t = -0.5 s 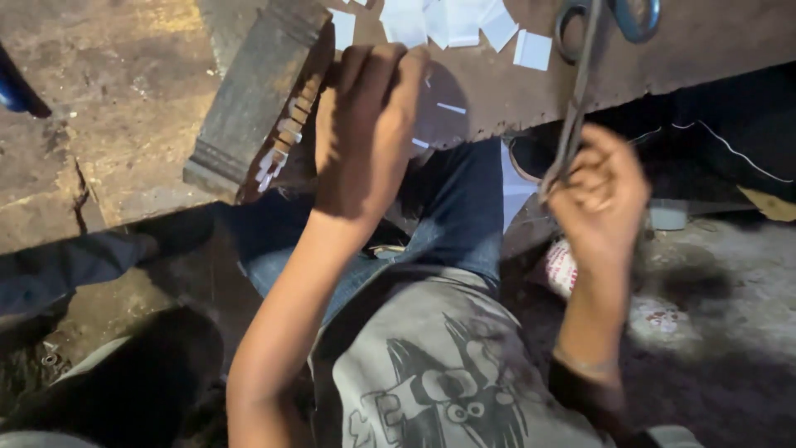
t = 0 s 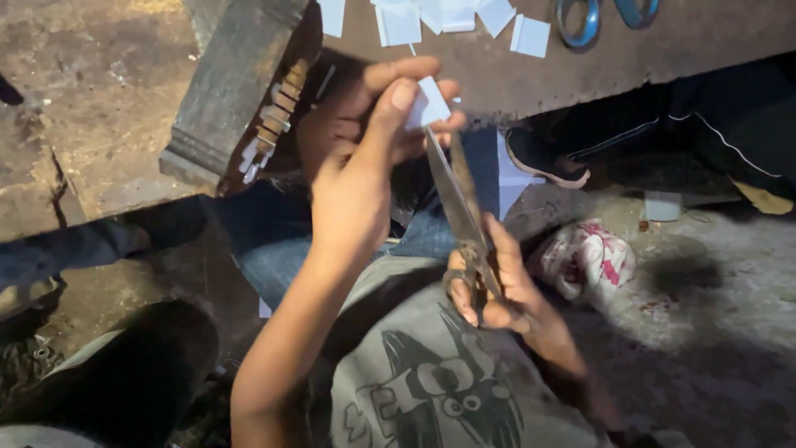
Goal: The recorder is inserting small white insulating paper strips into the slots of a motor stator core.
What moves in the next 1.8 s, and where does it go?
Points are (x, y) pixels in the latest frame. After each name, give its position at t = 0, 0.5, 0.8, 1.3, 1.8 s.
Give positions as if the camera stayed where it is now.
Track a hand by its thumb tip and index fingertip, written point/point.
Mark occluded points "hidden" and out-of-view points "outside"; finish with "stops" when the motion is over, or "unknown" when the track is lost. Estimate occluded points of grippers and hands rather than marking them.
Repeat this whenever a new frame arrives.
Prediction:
dark metal scissors: (470, 236) (489, 238) (490, 236) (481, 228) (469, 236)
small white paper piece: (428, 103) (472, 134) (482, 136) (472, 131) (443, 119)
left hand: (405, 92)/(427, 69) (457, 137)/(472, 105) (471, 140)/(479, 115) (460, 132)/(470, 100) (428, 120)/(432, 102)
right hand: (508, 323)/(495, 216) (503, 322)/(515, 231) (495, 295)/(495, 222) (466, 304)/(499, 210) (489, 309)/(488, 227)

